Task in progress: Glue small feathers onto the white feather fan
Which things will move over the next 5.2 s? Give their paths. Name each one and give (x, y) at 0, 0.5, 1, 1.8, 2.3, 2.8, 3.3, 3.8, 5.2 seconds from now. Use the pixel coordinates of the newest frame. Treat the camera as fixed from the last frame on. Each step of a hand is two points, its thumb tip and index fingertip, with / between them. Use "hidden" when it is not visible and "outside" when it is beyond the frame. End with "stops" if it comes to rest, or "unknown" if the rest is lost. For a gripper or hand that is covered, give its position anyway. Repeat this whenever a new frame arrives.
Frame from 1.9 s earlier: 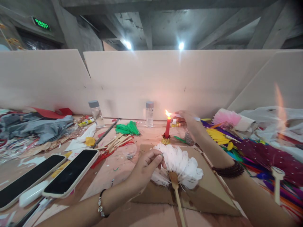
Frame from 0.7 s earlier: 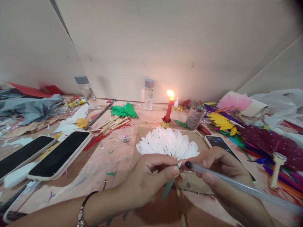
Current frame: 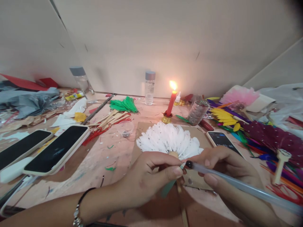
translucent hot glue stick: (242, 187) (242, 188) (242, 189) (245, 178) (197, 212) (198, 210) (200, 207) stops
left hand: (186, 169)/(187, 182) (185, 168)/(183, 183) (183, 166)/(182, 181) (171, 152)/(172, 161) (158, 132)/(158, 136) (167, 133)/(161, 137) (162, 133)/(161, 137) stops

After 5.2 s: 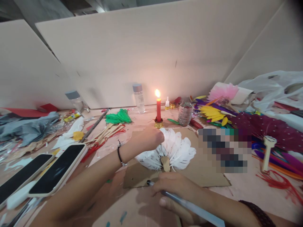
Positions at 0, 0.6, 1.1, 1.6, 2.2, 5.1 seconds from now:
translucent hot glue stick: (186, 204) (186, 203) (186, 204) (186, 204) (203, 170) (202, 102)
left hand: (153, 139)/(154, 145) (154, 139)/(154, 144) (156, 140)/(154, 143) (155, 136)/(152, 140) (170, 138)/(165, 141) (117, 144)/(117, 149)
right hand: (163, 208)/(151, 201) (163, 206)/(151, 201) (163, 207)/(151, 201) (162, 204)/(152, 201) (179, 151)/(181, 147) (190, 96)/(192, 96)

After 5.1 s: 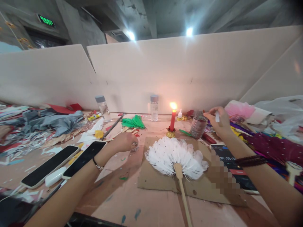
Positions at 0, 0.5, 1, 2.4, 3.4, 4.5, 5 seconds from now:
translucent hot glue stick: (217, 116) (218, 116) (220, 113) (158, 142) (205, 184) (208, 178) (207, 178)
teal tweezers: hidden hidden hidden (135, 141) (160, 161) (172, 194) (176, 195)
left hand: (133, 145)/(132, 149) (133, 146)/(132, 150) (135, 141)/(137, 144) (134, 143)/(135, 145) (180, 167)/(179, 170) (174, 192)/(182, 196) (172, 194)/(181, 195)
right hand: (205, 110)/(207, 110) (204, 112)/(209, 112) (205, 109)/(210, 109) (149, 141)/(153, 139) (183, 169)/(183, 168) (182, 163)/(187, 165) unknown

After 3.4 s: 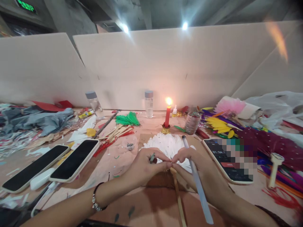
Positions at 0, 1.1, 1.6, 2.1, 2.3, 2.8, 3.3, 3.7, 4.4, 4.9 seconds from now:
translucent hot glue stick: (197, 179) (200, 173) (199, 173) (199, 173) (200, 174) (204, 175) (204, 180) (203, 179) (196, 182) (202, 180)
teal tweezers: (153, 158) (165, 190) (170, 190) (169, 187) (161, 175) (155, 173) (158, 173) (161, 181) (162, 184) (158, 176)
left hand: (173, 164)/(172, 166) (168, 188)/(175, 191) (165, 189)/(175, 191) (168, 188)/(176, 189) (171, 171)/(174, 174) (170, 168)/(175, 168) (169, 168)/(171, 170) (168, 169)/(171, 172) (169, 173)/(174, 175) (170, 172)/(170, 174)
right hand: (176, 165)/(176, 164) (175, 159)/(180, 161) unknown

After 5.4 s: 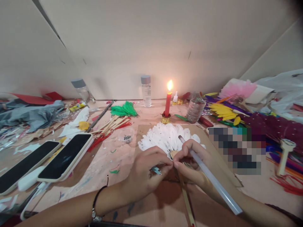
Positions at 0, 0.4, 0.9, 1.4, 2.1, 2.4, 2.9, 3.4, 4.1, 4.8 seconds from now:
translucent hot glue stick: (209, 175) (201, 178) (207, 172) (214, 152) (216, 114) (209, 175) (210, 172) (212, 162) (207, 159) (204, 157)
teal tweezers: (156, 170) (163, 181) (157, 168) (156, 164) (153, 158) (153, 158) (160, 160) (166, 161) (170, 166) hidden
left hand: (171, 165)/(175, 168) (170, 170)/(177, 175) (172, 162)/(170, 165) (171, 160)/(168, 167) (170, 155)/(166, 163) (173, 159)/(168, 165) (172, 160)/(169, 161) (168, 162)/(168, 166) (169, 168)/(169, 171) (165, 166)/(167, 173)
right hand: (174, 161)/(185, 158) (172, 171)/(183, 162) (175, 157)/(186, 157) (179, 140)/(192, 139) (193, 108)/(203, 107) (174, 163)/(188, 165) (178, 158)/(189, 159) (177, 161)/(187, 155) (176, 167)/(187, 158) (175, 166)/(186, 159)

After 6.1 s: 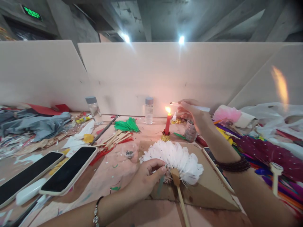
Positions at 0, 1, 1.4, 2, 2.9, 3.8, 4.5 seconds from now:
translucent hot glue stick: (190, 106) (192, 110) (198, 136) (213, 207) (211, 210) stops
teal tweezers: (161, 183) (163, 184) (168, 188) (174, 200) stops
left hand: (171, 167)/(166, 174) (172, 169)/(168, 172) (174, 172)/(172, 179) (181, 183)/(183, 188) (183, 185)/(184, 194) (184, 187)/(186, 195) (182, 186)/(183, 194)

